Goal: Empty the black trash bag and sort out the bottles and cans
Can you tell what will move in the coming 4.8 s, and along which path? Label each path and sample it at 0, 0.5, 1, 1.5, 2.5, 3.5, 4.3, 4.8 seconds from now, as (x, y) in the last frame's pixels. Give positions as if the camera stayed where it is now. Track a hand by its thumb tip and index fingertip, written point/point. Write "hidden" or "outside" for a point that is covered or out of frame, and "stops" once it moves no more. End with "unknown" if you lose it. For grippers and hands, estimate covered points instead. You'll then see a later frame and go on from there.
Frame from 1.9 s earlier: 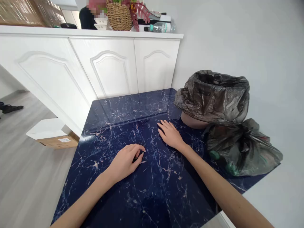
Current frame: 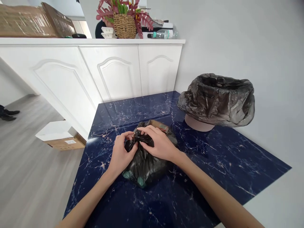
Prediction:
black trash bag: (147, 158) (145, 157) (143, 146) (145, 151) (154, 157) (154, 150) (148, 154) (149, 154)
clear plastic bottle with teal cap: hidden hidden hidden hidden (139, 157) (136, 154) (49, 145) (87, 137)
left hand: (135, 142)/(134, 135) (130, 138)/(126, 132) (115, 131)/(112, 131) (136, 142)/(134, 134) (139, 194)/(141, 197) (134, 166)/(129, 151) (5, 123)/(20, 120) (80, 118)/(75, 114)
right hand: (142, 142)/(136, 130) (148, 141)/(150, 142) (168, 122)/(169, 123) (158, 137)/(150, 132) (176, 164)/(174, 166) (190, 164)/(184, 152) (190, 164)/(184, 156) (191, 165)/(184, 157)

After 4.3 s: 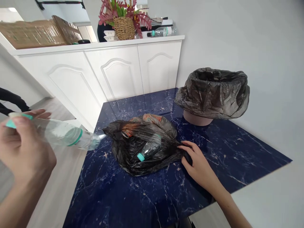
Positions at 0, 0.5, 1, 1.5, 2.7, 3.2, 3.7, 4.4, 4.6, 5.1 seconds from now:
black trash bag: (143, 146) (144, 145) (145, 145) (146, 141) (146, 147) (145, 148) (145, 147) (143, 147) (142, 143) (155, 148)
clear plastic bottle with teal cap: (59, 133) (90, 129) (88, 129) stops
clear plastic bottle with teal cap: (151, 148) (151, 148) (151, 148) (151, 147) (128, 144) (101, 144) (79, 144) stops
orange soda can: (128, 130) (128, 130) (128, 130) (128, 130) (128, 130) (128, 130) (128, 130) (128, 130) (130, 129) (134, 127)
left hand: (29, 115)/(38, 114) (84, 114)/(80, 110) (102, 132)/(97, 125) (144, 158)/(142, 154) (109, 141)/(107, 136) unknown
right hand: (183, 155)/(178, 148) (183, 156)/(178, 149) (184, 156)/(178, 149) (183, 155)/(178, 149) (183, 155)/(178, 152) (182, 156)/(177, 152) (183, 156)/(177, 152) (164, 157)/(151, 152) (150, 149)/(144, 144) (155, 125)/(157, 118)

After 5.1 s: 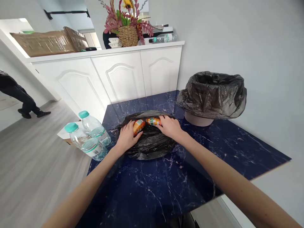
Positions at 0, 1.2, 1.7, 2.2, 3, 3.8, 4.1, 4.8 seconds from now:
orange soda can: (154, 121) (166, 127) (157, 120) (115, 134) (112, 138) stops
orange soda can: (138, 127) (148, 131) (146, 132) (149, 133) (139, 135) (120, 141) (108, 153) (106, 154)
left hand: (142, 132)/(136, 121) (151, 137)/(144, 128) (151, 138)/(144, 130) (152, 141)/(147, 131) (149, 139)/(141, 129) (165, 155)/(164, 140) (170, 158)/(165, 143) unknown
right hand: (157, 125)/(159, 118) (167, 131)/(162, 123) (155, 130)/(154, 113) (111, 142)/(114, 125) (146, 135)/(132, 129) (121, 157)/(124, 137) (108, 169)/(113, 149) (135, 152)/(130, 144)

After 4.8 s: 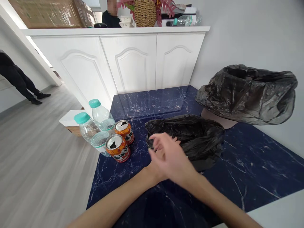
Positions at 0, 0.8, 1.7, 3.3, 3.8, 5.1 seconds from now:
black trash bag: (192, 139) (187, 146) hidden (217, 138) (231, 196) (212, 178)
right hand: (153, 150)/(147, 140) (216, 141)/(217, 136) unknown

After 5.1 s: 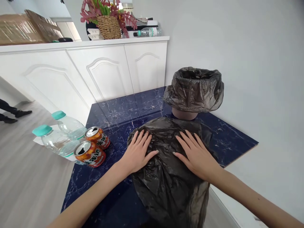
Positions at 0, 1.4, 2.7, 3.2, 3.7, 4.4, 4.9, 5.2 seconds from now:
black trash bag: (170, 166) (172, 153) (163, 142) (163, 141) (176, 154) (177, 149) (179, 150) (178, 152)
left hand: (157, 153)/(153, 135) (143, 154)/(151, 151) (135, 144)/(133, 137) (137, 146)/(133, 138) (167, 214)/(161, 154) (178, 164)/(184, 149) (178, 157)/(184, 150) (183, 175)/(184, 150)
right hand: (175, 153)/(175, 137) (207, 181)/(186, 161) (168, 136)/(169, 127) (168, 139)/(168, 127) (166, 161)/(167, 140) (172, 143)/(170, 131) (180, 146)/(177, 136) (180, 145)/(178, 135)

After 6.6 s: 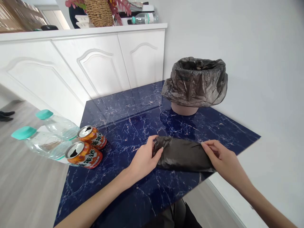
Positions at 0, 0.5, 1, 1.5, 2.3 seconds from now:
black trash bag: (183, 155) (184, 154) (179, 154) (179, 156) (197, 133)
left hand: (161, 148)/(160, 138) (187, 165)/(190, 148) (172, 165)/(177, 148) (159, 160)/(162, 143) (158, 158)/(158, 144)
right hand: (202, 144)/(201, 147) (191, 157)/(189, 141) (179, 164)/(179, 144) (170, 179)/(171, 155) (187, 149)/(191, 135)

